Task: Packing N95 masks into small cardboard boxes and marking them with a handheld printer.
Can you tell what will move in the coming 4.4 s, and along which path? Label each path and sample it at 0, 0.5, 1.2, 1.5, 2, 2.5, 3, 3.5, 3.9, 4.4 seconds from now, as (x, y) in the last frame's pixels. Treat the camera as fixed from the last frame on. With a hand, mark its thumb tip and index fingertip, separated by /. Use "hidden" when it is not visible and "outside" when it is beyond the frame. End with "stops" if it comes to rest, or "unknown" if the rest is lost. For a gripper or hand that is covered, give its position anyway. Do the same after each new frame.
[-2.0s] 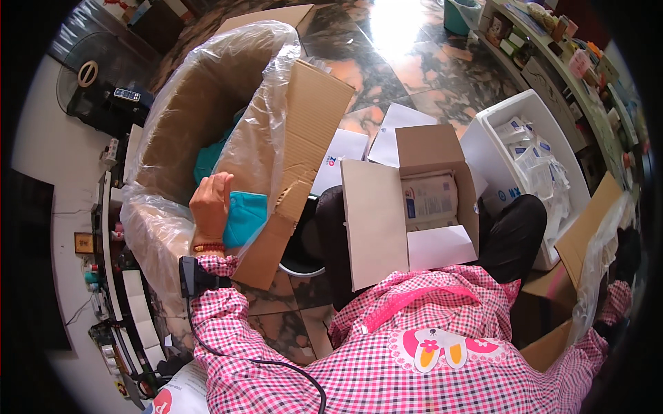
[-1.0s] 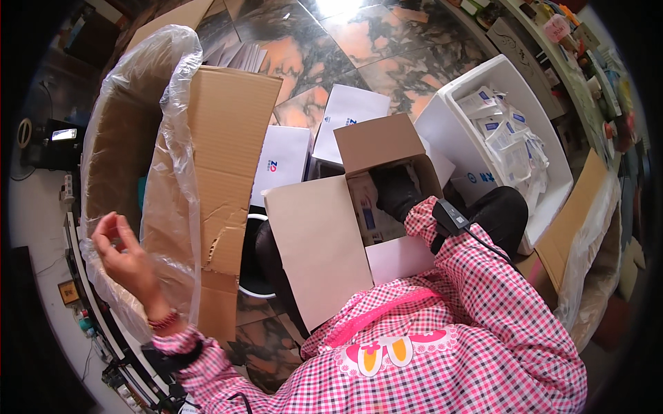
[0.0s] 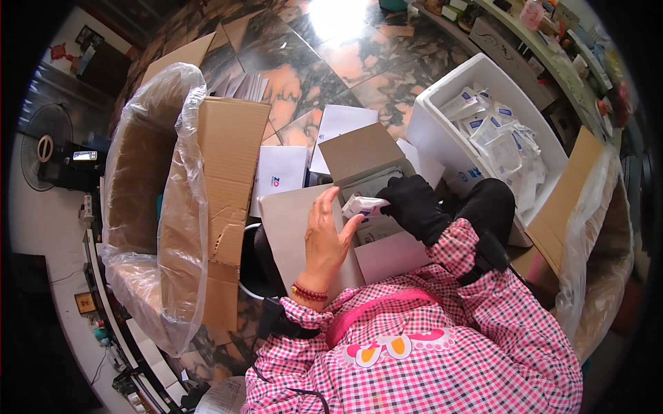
white mask pouch with blue label: (366, 207) (374, 249) (377, 279) (383, 275) (392, 264) (403, 260) (401, 257) (392, 220) (444, 176) hidden
left hand: (357, 212)/(338, 195) (375, 221)/(369, 220) (377, 210)/(372, 223) (384, 203)/(377, 214) (367, 202)/(355, 201) (393, 244)/(395, 231) (389, 239)/(393, 224) (359, 228)/(366, 205) (357, 217)/(352, 204) (366, 212)/(359, 206)
right hand: (383, 214)/(381, 200) (380, 234)/(381, 212) (384, 245)/(389, 244) (394, 249)/(403, 249) (403, 248)/(413, 241) (413, 222)/(415, 214) (396, 214)/(395, 197) (428, 191)/(424, 188) (488, 170)/(490, 158) (475, 164)/(468, 159)

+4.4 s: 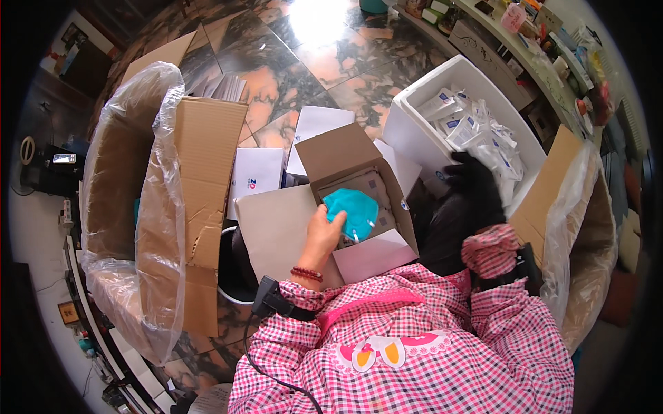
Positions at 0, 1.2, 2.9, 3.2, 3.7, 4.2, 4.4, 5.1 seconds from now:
teal folded N95 mask: (353, 213) (359, 226) hidden (345, 304) stops
white mask pouch with blue label: (372, 189) (342, 203) (363, 269) (359, 265) (389, 253) (386, 255) (389, 260) (381, 206)
left hand: (346, 212)/(340, 206) (357, 235)/(353, 223) (359, 209)/(353, 225) (352, 196)/(349, 206) (360, 218)/(354, 208) (370, 236)/(375, 220) (361, 238)/(372, 219) (329, 199)/(333, 191)
right hand: (457, 164)/(449, 159) (361, 210)/(359, 197) (367, 244)/(370, 242) (369, 260)/(375, 257) (387, 225)/(402, 219) (378, 217)/(396, 215) (369, 212)/(384, 207) (410, 169)/(406, 168)

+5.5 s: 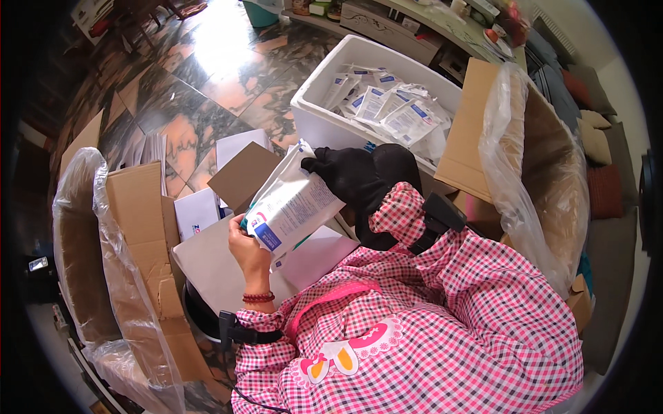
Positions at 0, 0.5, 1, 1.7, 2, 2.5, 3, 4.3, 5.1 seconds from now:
teal folded N95 mask: (230, 311) (230, 311) (230, 311) (230, 311) (230, 311) (287, 241) (282, 238) (258, 304) (278, 249)
white mask pouch with blue label: (293, 207) (340, 126) (381, 98) stops
teal folded N95 mask: (245, 223) (247, 229) (278, 226) (285, 224) (295, 173) (284, 195) (292, 203) (325, 253) (325, 214)
left hand: (258, 217)/(248, 215) (230, 240)/(225, 228) (262, 227)/(249, 217) (287, 222)/(276, 216) (293, 258)/(288, 238) (307, 266)/(296, 232) (298, 250)/(296, 236) (324, 239)/(318, 219) (323, 225)/(320, 221)
right hand: (309, 165)/(311, 161) (373, 98)/(379, 106) (334, 155)/(334, 123) (294, 210)/(284, 197) (313, 153)/(307, 148) (298, 192)/(297, 187) (306, 199)/(305, 194) (270, 267)/(247, 238) (266, 319)/(245, 327)

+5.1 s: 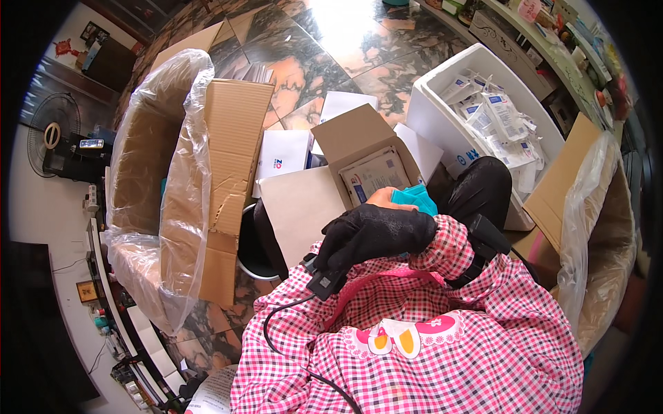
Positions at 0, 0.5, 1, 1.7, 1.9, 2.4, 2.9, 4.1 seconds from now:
teal folded N95 mask: (413, 200) (401, 219) (394, 200) (373, 193) (375, 186) (399, 182) (411, 200) (412, 181)
teal folded N95 mask: (416, 198) (399, 215) (386, 180) (368, 185) (371, 174) (396, 172) (403, 186) (404, 169)
left hand: (412, 207)/(408, 202) (388, 187)/(388, 176) (382, 177)/(364, 156) (464, 245)/(482, 221) (457, 245)/(477, 227) (408, 206)/(396, 140) (373, 184)/(371, 168) (407, 204)/(405, 181)
right hand: (343, 268)/(318, 267) (354, 198)/(343, 172) (389, 182)/(387, 167) (375, 185)/(380, 172) (373, 172)/(377, 161) (394, 170)/(392, 161) (403, 180)/(397, 161) (402, 151)/(394, 140)

